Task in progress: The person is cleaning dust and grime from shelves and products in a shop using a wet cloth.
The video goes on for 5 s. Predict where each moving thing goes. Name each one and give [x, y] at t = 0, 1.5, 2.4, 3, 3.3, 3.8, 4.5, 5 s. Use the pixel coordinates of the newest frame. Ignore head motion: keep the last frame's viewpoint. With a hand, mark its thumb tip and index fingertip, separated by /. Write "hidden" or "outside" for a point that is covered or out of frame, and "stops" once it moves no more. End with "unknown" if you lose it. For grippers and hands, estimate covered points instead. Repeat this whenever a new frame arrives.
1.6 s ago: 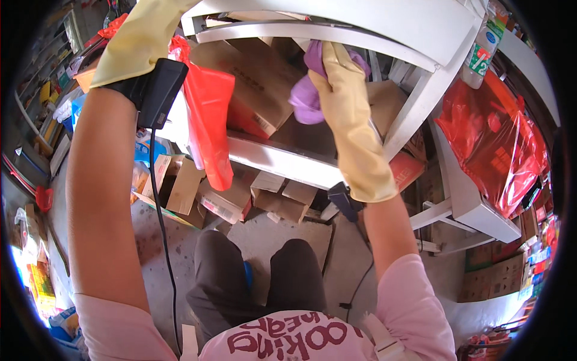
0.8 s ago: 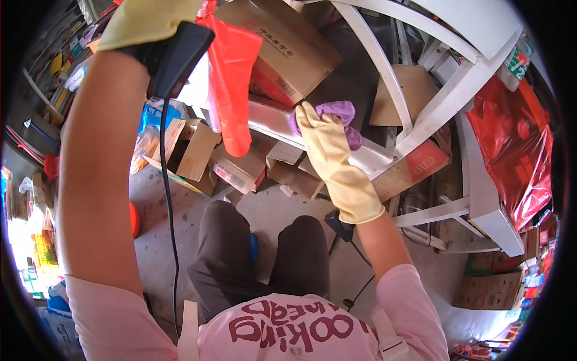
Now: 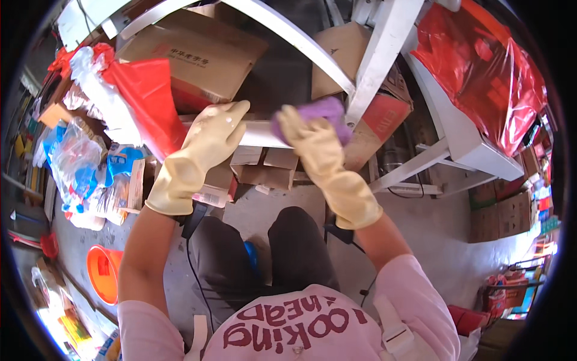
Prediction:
purple cleaning cloth: [317, 119] [327, 117] [351, 68] [392, 131] [384, 115] [396, 106] [418, 88] [352, 153]
small plain brown cardboard box: [341, 58] [346, 48] [351, 18] [358, 18] [370, 12] [352, 49] stops
left hand: [242, 121]/[244, 112] [317, 85]/[323, 83] [310, 19]/[327, 19] [310, 22]/[324, 15] [321, 11]/[341, 2] [273, 104]/[276, 97] [269, 101]/[272, 96] [270, 100]/[273, 94]
right hand: [302, 140]/[285, 118] [323, 140]/[321, 117] [319, 101]/[322, 97] [398, 127]/[400, 115] [385, 75]/[381, 66] [372, 77]/[365, 65] [427, 100]/[431, 67] [360, 149]/[358, 130]

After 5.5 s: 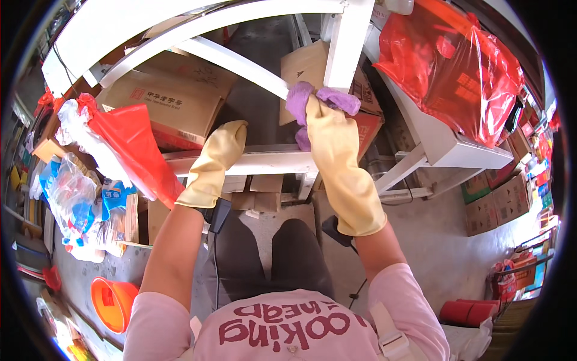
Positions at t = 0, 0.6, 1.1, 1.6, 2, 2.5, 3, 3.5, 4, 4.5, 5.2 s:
purple cleaning cloth: [316, 106] [340, 78] [365, 84] [327, 136] [316, 107] [354, 139] [323, 176] [311, 192] [314, 181] [318, 177] [313, 186]
right hand: [315, 122]/[314, 107] [329, 93]/[336, 70] [365, 81]/[372, 57] [324, 149]/[332, 136] [306, 125]/[305, 103] [356, 143]/[370, 127] [322, 174]/[332, 160] [314, 185]/[320, 175] [315, 183]/[317, 176] [313, 184]/[313, 173] [315, 198]/[314, 191]

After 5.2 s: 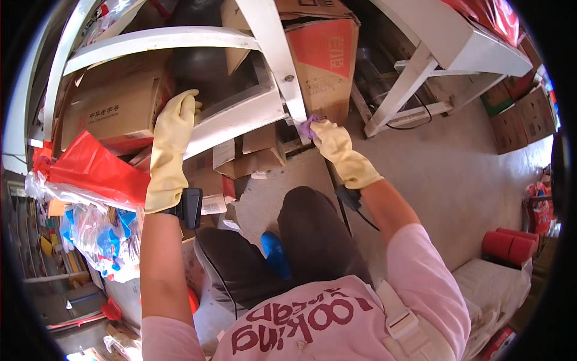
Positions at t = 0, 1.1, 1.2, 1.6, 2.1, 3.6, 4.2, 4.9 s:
purple cleaning cloth: [311, 126] [292, 165] [318, 157] [340, 130] [269, 130] [255, 126] [281, 114] [271, 122]
left hand: [190, 98]/[195, 92] [190, 97]/[197, 92] [189, 96]/[195, 91] [195, 92]/[203, 85] [199, 95]/[208, 83] [251, 110]/[251, 104] [271, 114]/[268, 103] [275, 120]/[271, 109]
right hand: [317, 140]/[314, 131] [289, 154]/[289, 145] [312, 142]/[316, 138] [336, 122]/[339, 119] [271, 115]/[276, 111] [296, 98]/[301, 92] [291, 97]/[307, 90] [301, 97]/[311, 93]

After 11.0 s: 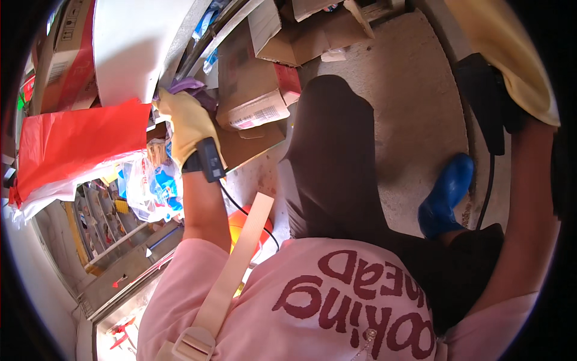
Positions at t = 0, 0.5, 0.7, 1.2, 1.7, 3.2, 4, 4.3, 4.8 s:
purple cleaning cloth: [191, 90] [206, 45] [197, 72] outside [194, 70] [330, 19] outside outside outside
left hand: [164, 78]/[172, 79] [176, 39]/[178, 31] [166, 72]/[162, 72] outside [186, 92]/[188, 92] [331, 12]/outside unknown

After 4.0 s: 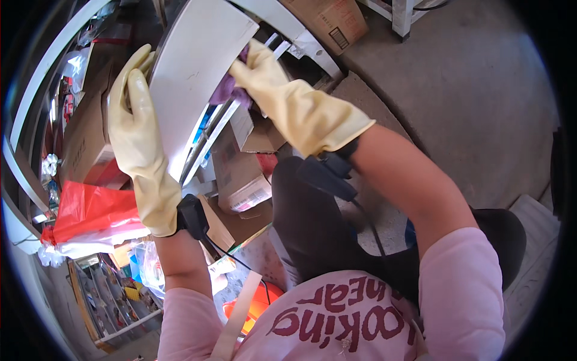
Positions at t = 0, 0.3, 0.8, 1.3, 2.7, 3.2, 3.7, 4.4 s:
purple cleaning cloth: [231, 86] [226, 97] [271, 41] [225, 97] [213, 139] [266, 55] [279, 81] [266, 92]
left hand: [132, 73]/[142, 53] [137, 67]/[147, 55] [136, 73]/[148, 64] [133, 76]/[146, 65] [138, 73]/[149, 62] [139, 74]/[148, 64] [140, 74]/[149, 61] [143, 70]/[149, 60]
right hand: [219, 56]/[216, 52] [213, 70]/[213, 78] [281, 23]/[268, 27] [216, 105]/[217, 106] [220, 131]/[218, 124] [252, 48]/[254, 53] [267, 74]/[280, 77] [258, 104]/[266, 99]

